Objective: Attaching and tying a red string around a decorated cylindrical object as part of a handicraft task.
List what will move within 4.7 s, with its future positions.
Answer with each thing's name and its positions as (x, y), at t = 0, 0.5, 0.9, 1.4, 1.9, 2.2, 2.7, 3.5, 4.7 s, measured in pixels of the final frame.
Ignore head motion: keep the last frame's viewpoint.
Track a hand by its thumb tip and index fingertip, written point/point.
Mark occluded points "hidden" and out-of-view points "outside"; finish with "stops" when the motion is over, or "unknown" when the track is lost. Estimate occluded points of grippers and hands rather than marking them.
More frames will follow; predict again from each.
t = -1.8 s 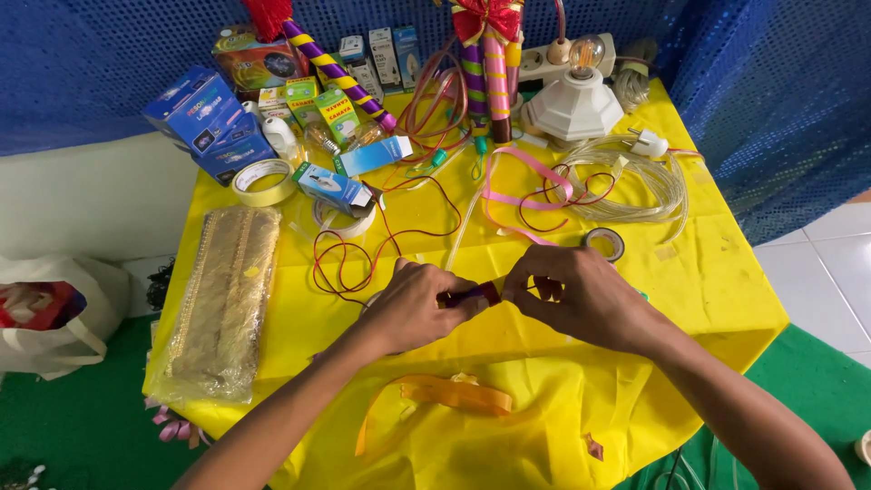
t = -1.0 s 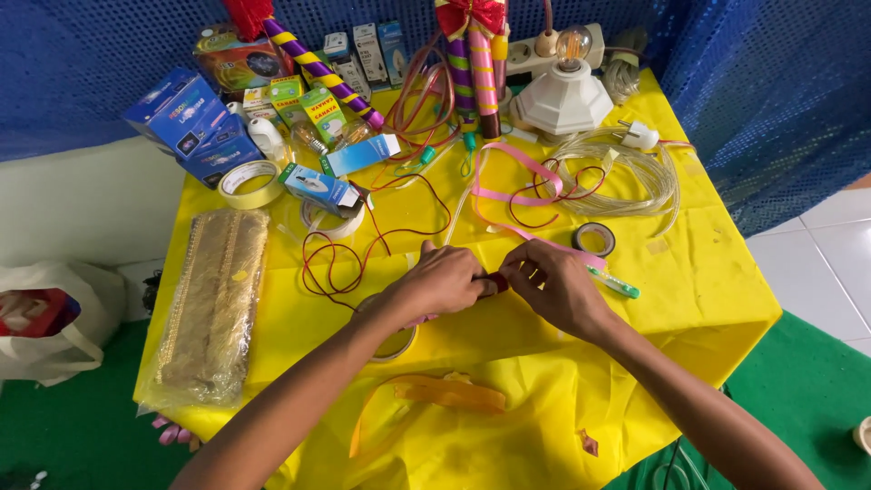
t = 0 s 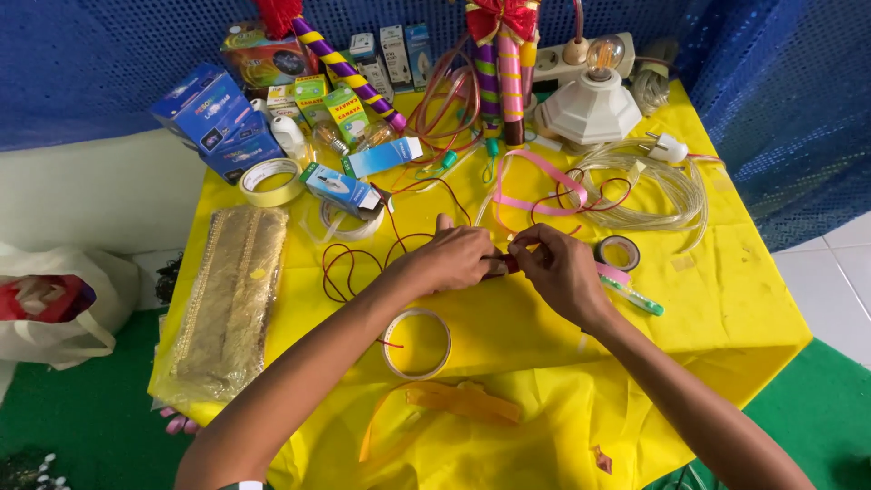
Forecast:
pink, yellow and purple decorated tube: (456, 279) (455, 280) (455, 282) (458, 286) (457, 286) (456, 285) (457, 285) (421, 294) (461, 320)
short red string: (512, 257) (503, 257) (498, 259) (505, 257) (502, 257) (500, 253) (490, 238) (505, 249) (505, 255)
left hand: (485, 257)/(476, 277) (479, 256)/(474, 273) (478, 260)/(475, 274) (488, 241)/(482, 251) (498, 235)/(487, 246) (500, 235)/(492, 242) (499, 259)/(493, 228) (488, 256)/(494, 263) (491, 248)/(493, 250)
right hand: (516, 253)/(515, 249) (509, 248)/(506, 247) (513, 251)/(506, 246) (512, 252)/(506, 251) (510, 255)/(502, 254) (508, 253)/(503, 255) (508, 255)/(500, 256) (506, 238)/(499, 253) (513, 261)/(532, 243)

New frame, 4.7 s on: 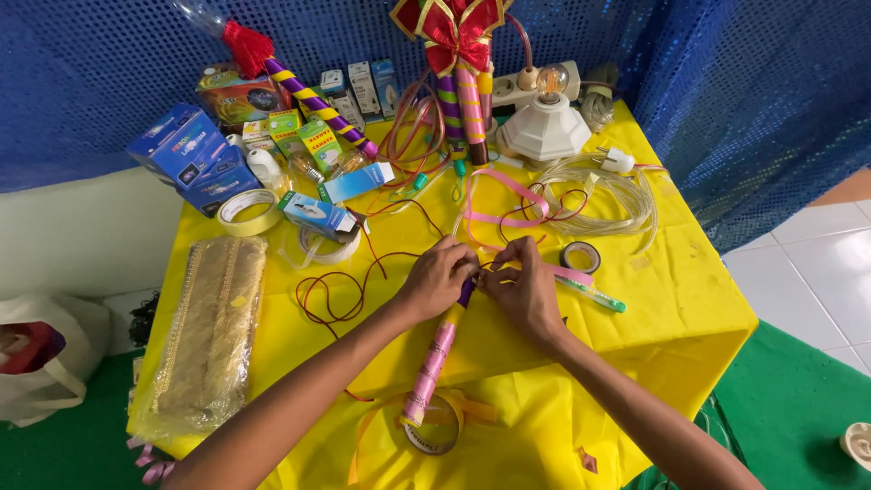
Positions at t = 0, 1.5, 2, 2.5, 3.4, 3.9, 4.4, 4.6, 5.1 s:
pink, yellow and purple decorated tube: (444, 333) (436, 328) (433, 328) (436, 328) (460, 322) (467, 331) stops
short red string: (482, 268) (473, 270) (467, 272) (472, 271) (468, 249) (465, 256) (463, 263) stops
left hand: (468, 262)/(470, 265) (469, 256)/(465, 261) (458, 255)/(454, 258) (465, 250)/(449, 270) (455, 229)/(452, 259) (451, 245)/(429, 275) (454, 257)/(428, 281) (455, 259)/(433, 284) (446, 262)/(430, 284)
right hand: (489, 273)/(506, 254) (482, 285)/(487, 290) (489, 301)/(496, 304) (499, 295)/(517, 306) (500, 256)/(505, 280) (494, 242)/(490, 258) (479, 248)/(473, 265) (483, 252)/(465, 264) (469, 260)/(480, 241)

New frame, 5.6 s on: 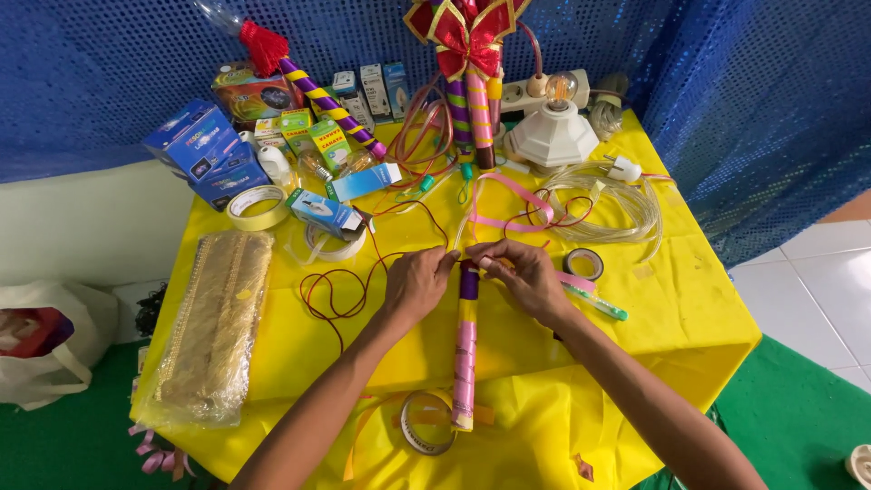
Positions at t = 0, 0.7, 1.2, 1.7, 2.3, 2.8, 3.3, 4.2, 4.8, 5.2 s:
pink, yellow and purple decorated tube: (467, 335) (452, 346) (441, 339) (444, 343) (451, 351) (450, 356) (446, 359) stops
short red string: (465, 263) (460, 272) (455, 268) (460, 272) (457, 271) (460, 283) (452, 280) (450, 283) (450, 286) (456, 292)
left hand: (453, 251)/(435, 278) (453, 254)/(435, 280) (437, 248)/(433, 282) (447, 249)/(443, 273) (440, 247)/(431, 275) (462, 237)/(444, 264) (442, 282)/(446, 276) (451, 286)/(448, 284) stops
right hand: (476, 260)/(471, 258) (475, 278)/(468, 268) (474, 260)/(469, 257) (470, 256)/(466, 254) (473, 268)/(465, 262) (464, 277)/(458, 276) (459, 279)/(452, 277) (455, 279)/(454, 274) (450, 275)/(451, 271) (471, 267)/(462, 253)

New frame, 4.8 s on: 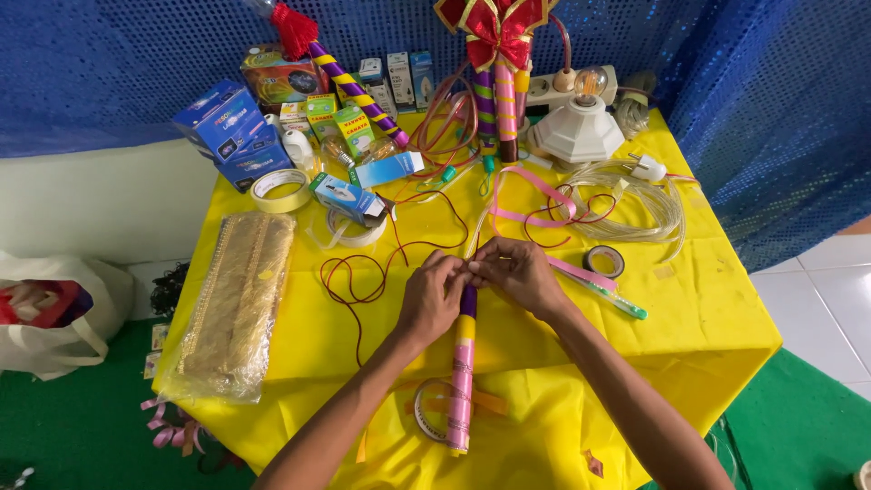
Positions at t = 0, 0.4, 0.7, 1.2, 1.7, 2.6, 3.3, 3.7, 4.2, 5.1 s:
right hand: (471, 266)/(472, 262) (492, 259)/(483, 244) (488, 269)/(480, 246) (490, 275)/(481, 248) (486, 276)/(478, 249) (475, 280)/(477, 285) (479, 274)/(479, 278) (483, 276)/(479, 275) (482, 279)/(482, 273) (478, 284)/(476, 281)

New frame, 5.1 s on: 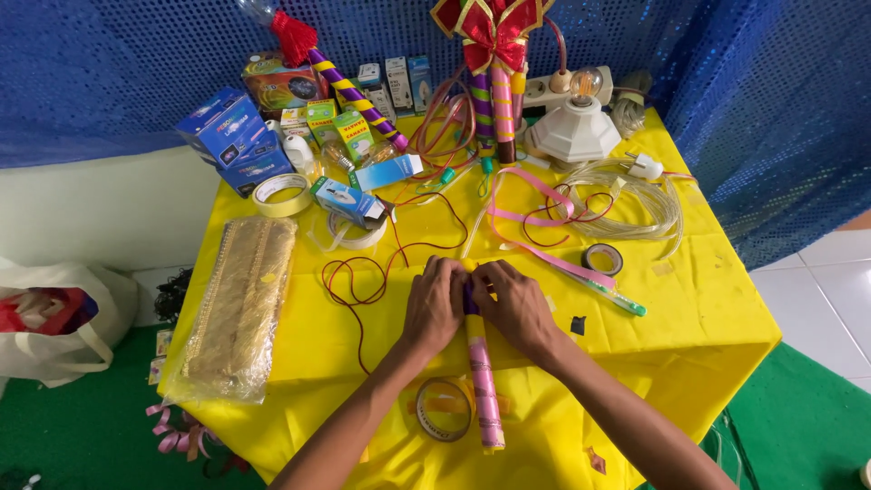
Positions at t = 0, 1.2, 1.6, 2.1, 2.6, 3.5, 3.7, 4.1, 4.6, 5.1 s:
pink, yellow and purple decorated tube: (479, 351) (480, 341) (484, 345) (482, 345) (485, 342) (449, 297) (426, 315) (413, 317) (398, 352) (293, 357)
short red string: (468, 278) (458, 269) (459, 273) (454, 275) (446, 280) (411, 370) (408, 405) (417, 402) (410, 431) (327, 430)
left hand: (461, 273)/(460, 276) (445, 264)/(433, 300) (447, 276)/(432, 307) (444, 274)/(428, 304) (435, 280)/(422, 302) (375, 286)/(408, 289) (404, 299)/(429, 291) (412, 307)/(417, 287) (381, 315)/(397, 302) (259, 318)/(298, 315)
right hand: (477, 282)/(476, 278) (473, 276)/(479, 271) (473, 279)/(478, 274) (468, 280)/(473, 271) (465, 328)/(479, 309) (456, 314)/(438, 324) (434, 334)/(421, 355) (454, 311)/(442, 283) (390, 335)/(390, 325) (406, 267)/(400, 265)

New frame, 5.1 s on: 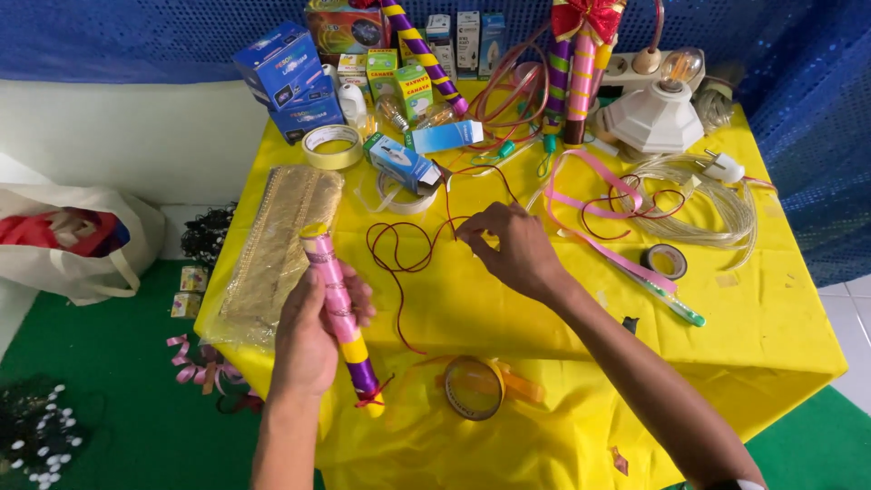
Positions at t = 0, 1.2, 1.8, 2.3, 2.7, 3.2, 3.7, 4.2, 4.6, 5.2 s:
pink, yellow and purple decorated tube: (343, 318) (403, 275) (353, 252) (366, 254) (414, 279) (454, 299) (453, 309) (455, 310) (461, 314) (460, 315)
short red string: (372, 396) (380, 361) (348, 345) (337, 343) (340, 334) (343, 323) (352, 332) stops
long red string: (415, 245) (468, 274) (494, 189) (485, 261) (502, 268) (485, 258) (478, 258) stops
left hand: (314, 274)/(351, 276) (392, 238)/(438, 227) (342, 196)/(380, 191) (377, 197)/(406, 209) (454, 249)/(443, 268) (508, 290)/(494, 292) (507, 294)/(505, 306) (513, 290)/(498, 319) (502, 293)/(490, 323) (516, 297)/(502, 324)
right hand: (464, 242)/(456, 238) (450, 202)/(459, 211) (691, 174)/(673, 170) (836, 232)/(831, 198) (673, 247)/(657, 244) (548, 273)/(531, 257) (533, 289)/(517, 277) (532, 296)/(521, 288) (544, 297)/(532, 290) (527, 301)/(519, 285)

